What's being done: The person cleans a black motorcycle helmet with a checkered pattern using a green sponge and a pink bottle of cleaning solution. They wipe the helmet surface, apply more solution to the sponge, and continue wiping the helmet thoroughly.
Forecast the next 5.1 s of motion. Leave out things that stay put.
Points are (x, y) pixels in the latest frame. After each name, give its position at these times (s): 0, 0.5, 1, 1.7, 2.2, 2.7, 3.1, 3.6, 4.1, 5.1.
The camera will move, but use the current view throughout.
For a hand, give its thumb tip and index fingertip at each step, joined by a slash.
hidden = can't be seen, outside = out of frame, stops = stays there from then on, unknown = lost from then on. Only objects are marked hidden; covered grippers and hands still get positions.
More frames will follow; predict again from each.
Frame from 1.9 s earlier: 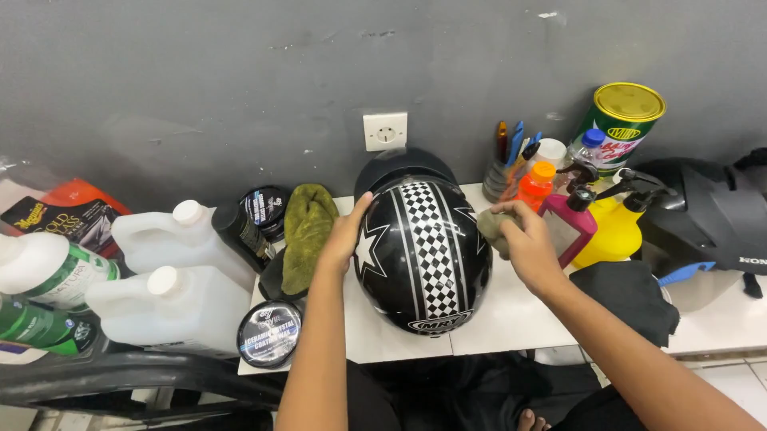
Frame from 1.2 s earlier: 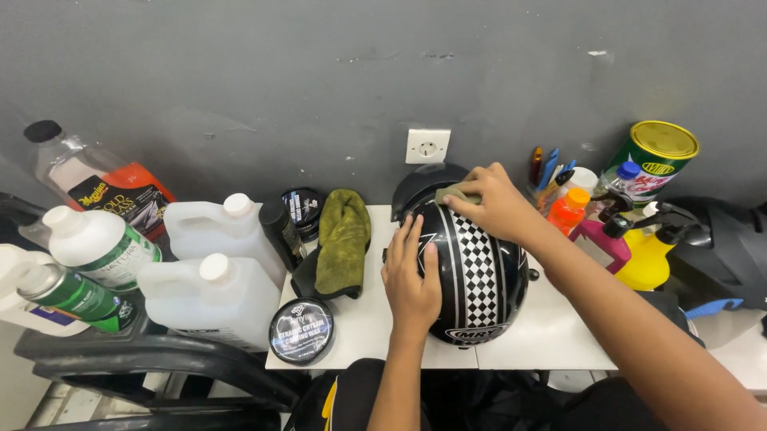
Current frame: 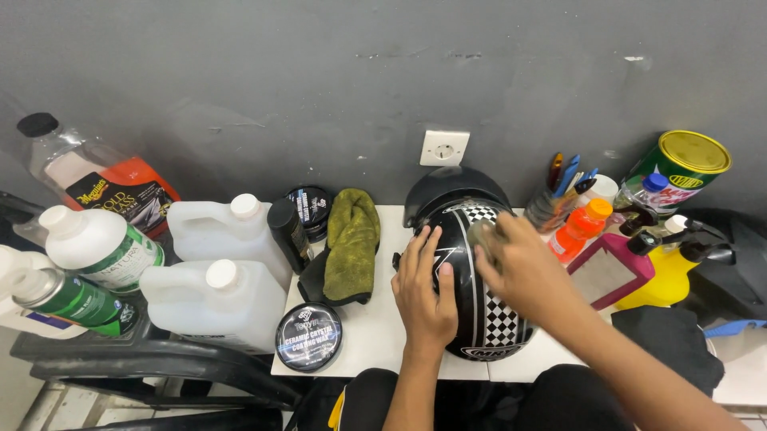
round green sponge: (483, 237) (483, 220) (506, 264) (497, 331) (491, 220) (498, 232) (499, 244) (485, 199) (500, 207) (516, 319)
right hand: (477, 254)/(484, 242) (474, 229)/(480, 220) (496, 279)/(500, 258) (490, 344)/(496, 331) (483, 224)/(486, 222) (493, 240)/(495, 237) (493, 257)/(493, 250) (484, 201)/(485, 208) (498, 213)/(501, 217) (509, 333)/(517, 323)

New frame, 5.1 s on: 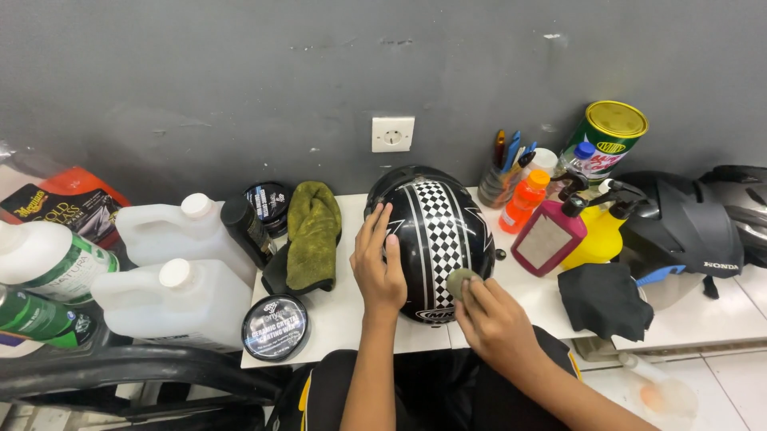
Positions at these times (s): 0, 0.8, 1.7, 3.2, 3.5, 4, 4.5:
black helmet with checkered stripe and stars: (431, 245) (430, 244) (430, 243) (424, 242) (424, 238) (418, 236) (419, 226)
round green sponge: (463, 285) (455, 276) (453, 311) (504, 210) (502, 211) (491, 224) (488, 220)
left hand: (391, 234)/(391, 205) (392, 230)/(390, 199) (394, 225)/(379, 201) (421, 288)/(350, 235) (415, 307)/(359, 216) (405, 301)/(339, 233) (395, 280)/(344, 211)
right hand: (457, 298)/(464, 288) (450, 284)/(457, 279) (456, 319)/(455, 317) (494, 210)/(493, 197) (490, 212)/(492, 202) (476, 225)/(478, 211) (473, 220)/(475, 205)

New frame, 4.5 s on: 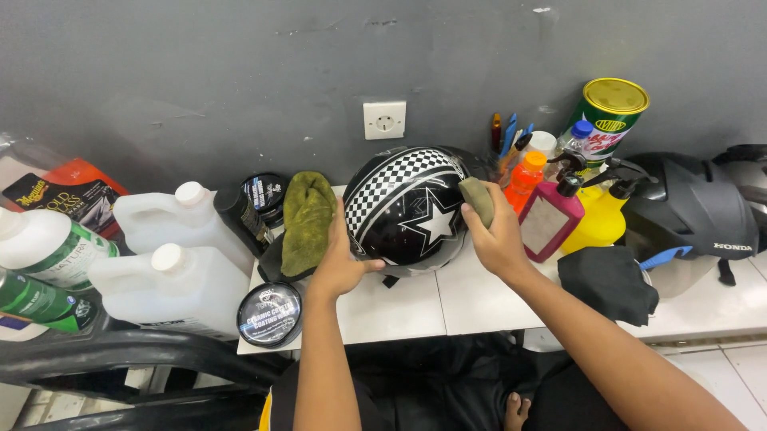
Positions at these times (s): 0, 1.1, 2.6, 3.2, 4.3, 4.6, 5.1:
black helmet with checkered stripe and stars: (410, 211) (422, 195) stops
round green sponge: (477, 200) (505, 214) (492, 274) (492, 274) (489, 252) (494, 260) (495, 265)
pink bottle of cleaning solution: (548, 220) (548, 220) (528, 247) (509, 242) (588, 173) (586, 174) (574, 183)
left hand: (385, 265)/(335, 197) (450, 232)/(446, 207) (527, 251)/(488, 206) (508, 236)/(506, 229) (508, 267)/(496, 250) (513, 272)/(502, 255) (516, 276)/(505, 254)
right hand: (463, 202)/(466, 187) (498, 206)/(489, 204) (542, 253)/(542, 242) (566, 204)/(526, 250) (591, 167)/(602, 146) (581, 170)/(602, 146) (567, 183)/(588, 158)

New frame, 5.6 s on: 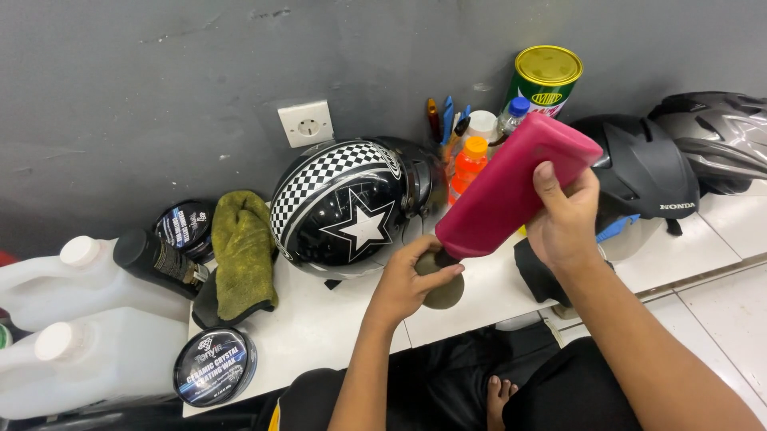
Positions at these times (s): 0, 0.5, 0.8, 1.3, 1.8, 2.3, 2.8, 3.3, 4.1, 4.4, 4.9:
pink bottle of cleaning solution: (515, 188) (527, 192) (523, 193) (509, 188) (508, 182) (502, 181) (496, 168) (509, 179) (511, 187) (520, 185) (511, 191)
left hand: (467, 272)/(457, 250) (478, 276)/(471, 251) (466, 270)/(460, 248) (464, 267)/(456, 246) (461, 260)/(455, 239) (456, 257)/(450, 235) (456, 256)/(447, 241) (459, 264)/(450, 246) stops
right hand: (536, 158)/(544, 137) (541, 158)/(554, 143) (561, 155)/(563, 149) (508, 176)/(529, 139) (477, 204)/(499, 157) (465, 218)/(483, 162) (453, 209)/(480, 163) (494, 175)/(517, 146) (530, 160)/(548, 132) (537, 155)/(556, 128) (535, 163)/(551, 139)

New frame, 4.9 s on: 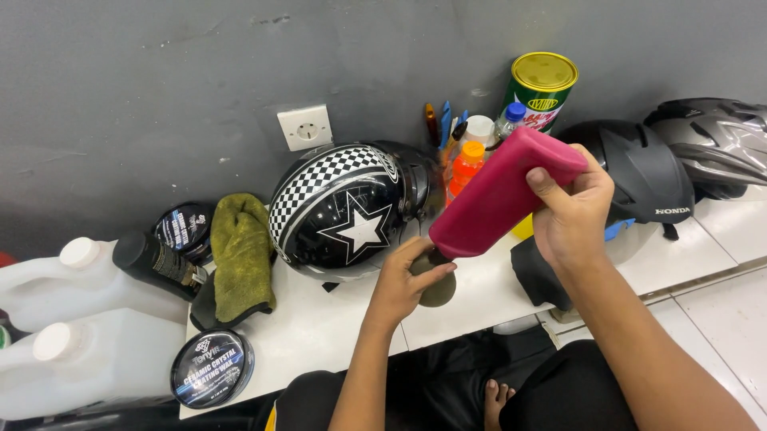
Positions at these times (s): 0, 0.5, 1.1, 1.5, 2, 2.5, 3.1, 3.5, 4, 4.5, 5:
pink bottle of cleaning solution: (506, 194) (497, 190) (493, 191) (495, 189) (486, 177) (496, 183) (499, 188) (498, 195) (496, 189) (492, 184) (489, 188)
left hand: (455, 268)/(449, 249) (454, 268)/(447, 252) (453, 260)/(448, 239) (454, 262)/(449, 240) (458, 259)/(451, 239) (457, 263)/(450, 246) (455, 264)/(450, 247) (455, 264)/(451, 246) (454, 263)/(450, 246) (448, 260)/(442, 246) (444, 257)/(440, 237)
right hand: (529, 166)/(545, 142) (486, 181)/(509, 149) (458, 215)/(481, 170) (458, 211)/(482, 163) (441, 214)/(462, 177) (472, 194)/(500, 156) (503, 171)/(524, 141) (518, 169)/(537, 141) (488, 181)/(511, 145) (470, 196)/(494, 150) (456, 212)/(478, 163)

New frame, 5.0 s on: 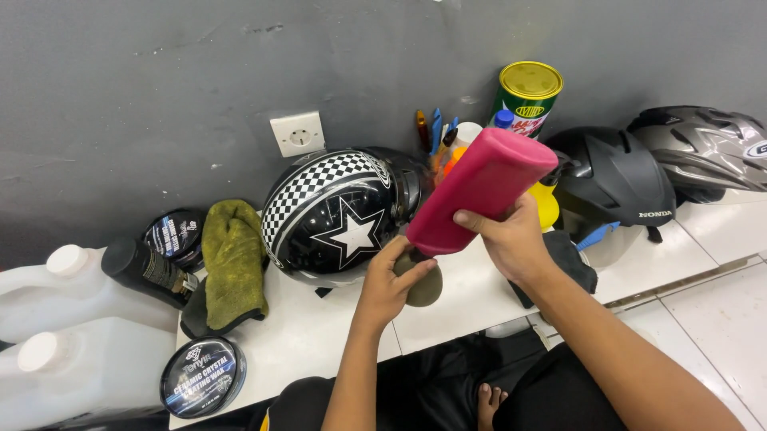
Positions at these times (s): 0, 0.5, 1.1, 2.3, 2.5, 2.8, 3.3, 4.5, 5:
pink bottle of cleaning solution: (479, 193) (475, 186) (484, 193) (491, 201) (481, 197) (483, 195) (479, 190) (462, 176) (467, 184)
left hand: (437, 261)/(432, 241) (450, 265)/(444, 244) (448, 268)/(443, 254) (449, 272)/(444, 255) (448, 269)/(442, 253) (449, 272)/(444, 256) (451, 268)/(446, 248) (427, 254)/(426, 240) (440, 305)/(412, 239)
right hand: (447, 216)/(469, 169) (434, 223)/(458, 185) (464, 198)/(489, 165) (503, 172)/(522, 147) (464, 196)/(485, 164) (466, 187)/(488, 159) (446, 208)/(471, 169) (477, 201)/(439, 197) (479, 189)/(469, 175)

